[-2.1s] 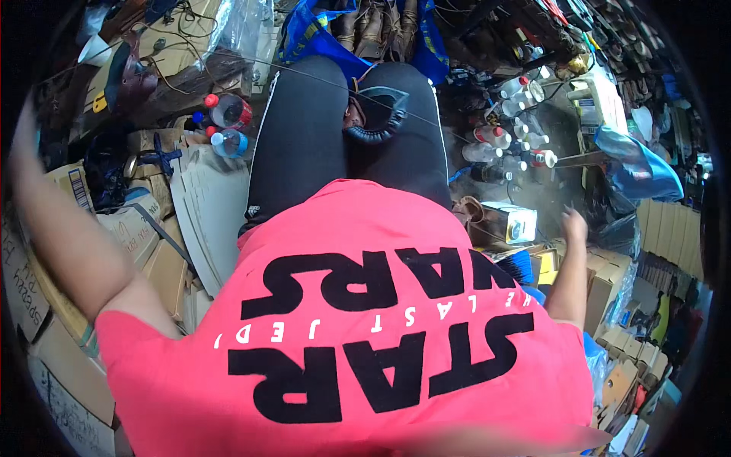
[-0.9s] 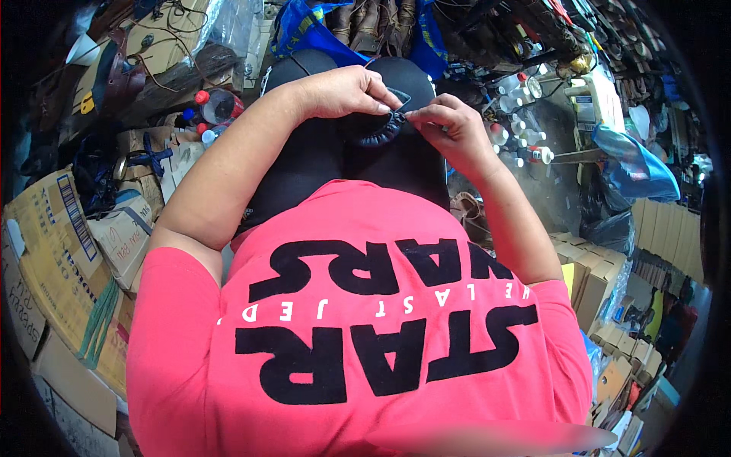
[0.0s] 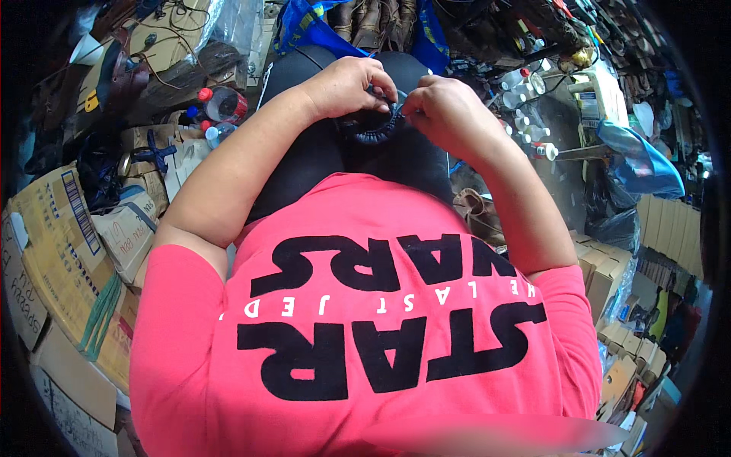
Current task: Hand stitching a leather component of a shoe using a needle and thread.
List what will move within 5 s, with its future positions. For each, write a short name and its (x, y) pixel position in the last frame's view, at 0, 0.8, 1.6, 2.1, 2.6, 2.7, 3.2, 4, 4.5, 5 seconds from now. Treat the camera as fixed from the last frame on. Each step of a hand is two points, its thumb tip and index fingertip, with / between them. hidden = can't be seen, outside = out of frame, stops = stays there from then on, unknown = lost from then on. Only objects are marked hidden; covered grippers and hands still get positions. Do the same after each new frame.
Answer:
navy and brown leather shoe: (375, 118) (373, 109) (373, 109) (390, 110) (388, 106) (388, 105) (388, 105) (406, 35) (391, 52) (399, 57)
dark stitching thread: (308, 58) (429, 98) (419, 104) (294, 79) (303, 76) (304, 75) (301, 76) (405, 113) (441, 131) (441, 131)
left hand: (383, 112)/(392, 100) (329, 41)/(341, 49) (317, 115)/(325, 88) (373, 138)/(365, 115) (375, 140)/(379, 118) (375, 141)/(380, 119) (376, 143)/(378, 118) (383, 65)/(392, 40) (414, 97)/(416, 73) (414, 97)/(417, 75)
right hand: (414, 116)/(410, 111) (487, 76)/(467, 78) (462, 86)/(456, 74) (405, 94)/(417, 110) (420, 84)/(429, 106) (413, 98)/(429, 117) (497, 121)/(499, 133) (489, 57)/(492, 54) (477, 43)/(478, 45) (493, 87)/(483, 85)

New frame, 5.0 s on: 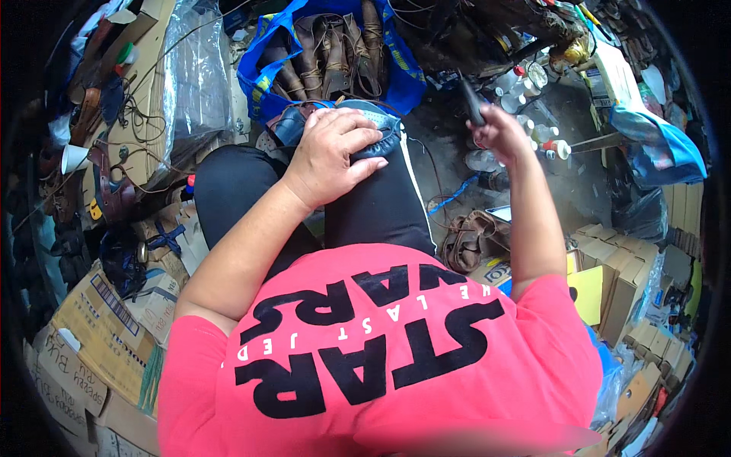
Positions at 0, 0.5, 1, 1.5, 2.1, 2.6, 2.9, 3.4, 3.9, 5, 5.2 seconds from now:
dark-handled awl: (472, 102) (437, 159) (432, 159) (433, 156) (419, 162) (418, 158) (421, 155) (414, 144) (444, 154) (418, 155) (429, 152)
right hand: (480, 110)/(471, 106) (430, 171)/(426, 142) (422, 169)/(415, 146) (422, 167)/(415, 145) (408, 167)/(406, 144) (405, 163)/(401, 144) (413, 163)/(406, 143) (412, 162)/(398, 144) (437, 164)/(426, 143) (422, 162)/(410, 146) (426, 164)/(415, 146)

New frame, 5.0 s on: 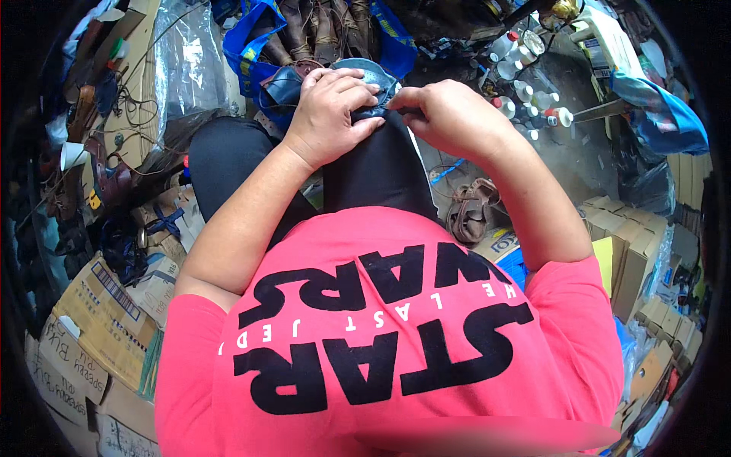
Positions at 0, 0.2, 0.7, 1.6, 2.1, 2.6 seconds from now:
navy and brown leather shoe: (346, 91) (346, 89) (345, 90) (342, 88) (333, 91) (329, 92)
dark-handled awl: (407, 112) (418, 108) (417, 115) (439, 98) hidden hidden
left hand: (377, 121)/(370, 103) (376, 121)/(371, 102) (376, 120)/(372, 101) (375, 123)/(373, 105) (340, 128)/(351, 99) (320, 135)/(343, 101)
right hand: (412, 119)/(398, 104) (416, 119)/(403, 104) (409, 122)/(398, 106) (447, 96)/(426, 92) (456, 30)/(457, 17) (441, 26)/(440, 16)

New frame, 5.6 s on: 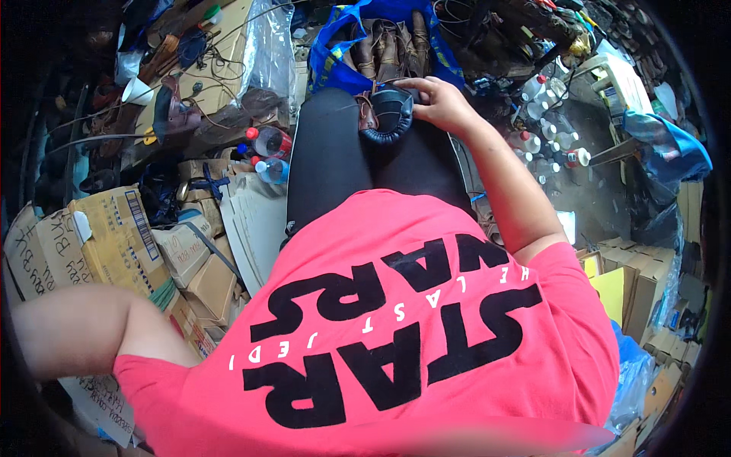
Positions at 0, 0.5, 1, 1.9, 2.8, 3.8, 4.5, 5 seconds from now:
navy and brown leather shoe: (386, 115) (394, 117) (398, 122) (397, 134) (397, 135) (398, 136) (395, 134) (392, 130)
dark stitching thread: hidden (321, 134) (483, 135) (446, 157) (443, 159) (453, 151) (445, 153) (439, 154)
right hand: (411, 110)/(400, 87) (468, 54)/(462, 54) (684, 165)/(682, 160) (440, 135)/(438, 127) (431, 133)/(427, 126) (444, 139)/(425, 129) (425, 135)/(419, 127) (436, 149)/(418, 135)

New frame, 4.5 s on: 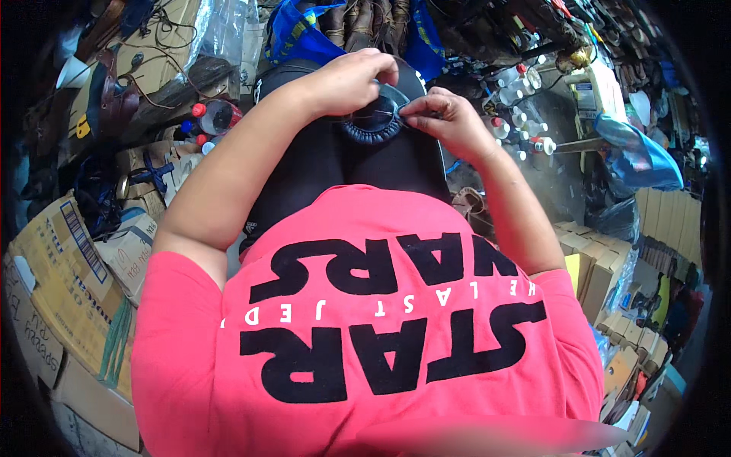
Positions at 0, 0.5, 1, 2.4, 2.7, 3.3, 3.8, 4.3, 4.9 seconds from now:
dark stitching thread: (411, 131) (409, 133) (416, 132) (410, 133) (410, 128) (301, 66) (409, 121) (414, 113) (415, 128)
steel sewing needle: hidden (367, 112) (382, 111) (381, 112) (380, 108) (399, 110) (413, 112) hidden hidden
left hand: (369, 81)/(398, 75) (348, 118)/(353, 111) (361, 112)/(373, 104) (370, 115)/(377, 109) (360, 105)/(369, 98) (380, 114)/(381, 107) (374, 107)/(372, 104) (374, 112)/(372, 107) (249, 94)/(252, 91)
right hand: (410, 121)/(403, 112) (419, 137)/(401, 121) (421, 122)/(402, 114) (412, 126)/(396, 113) (413, 127)/(399, 111) (398, 118)/(398, 115) (421, 121)/(425, 121) (436, 102)/(438, 95) (491, 131)/(489, 133)

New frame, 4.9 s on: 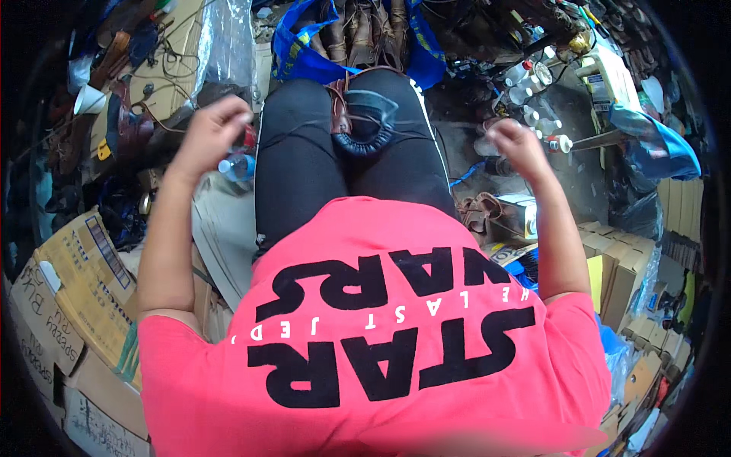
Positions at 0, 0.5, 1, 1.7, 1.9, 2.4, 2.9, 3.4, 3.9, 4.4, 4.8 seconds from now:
dark stitching thread: (413, 136) (412, 125) (426, 118) (285, 93) (284, 92) (286, 92) (286, 92) (323, 122) (409, 120) (415, 123) (416, 120)
left hand: (251, 116)/(254, 112) (299, 138)/(294, 135) unknown
right hand: (496, 132)/(494, 134) (480, 133)/(465, 134) (560, 198)/(558, 188) (413, 122)/(408, 117) (409, 131)/(404, 123) (416, 132)/(404, 129) (409, 129)/(404, 124) (420, 132)/(414, 143) (474, 88)/(467, 113) (486, 101)/(481, 132) (467, 101)/(464, 89)

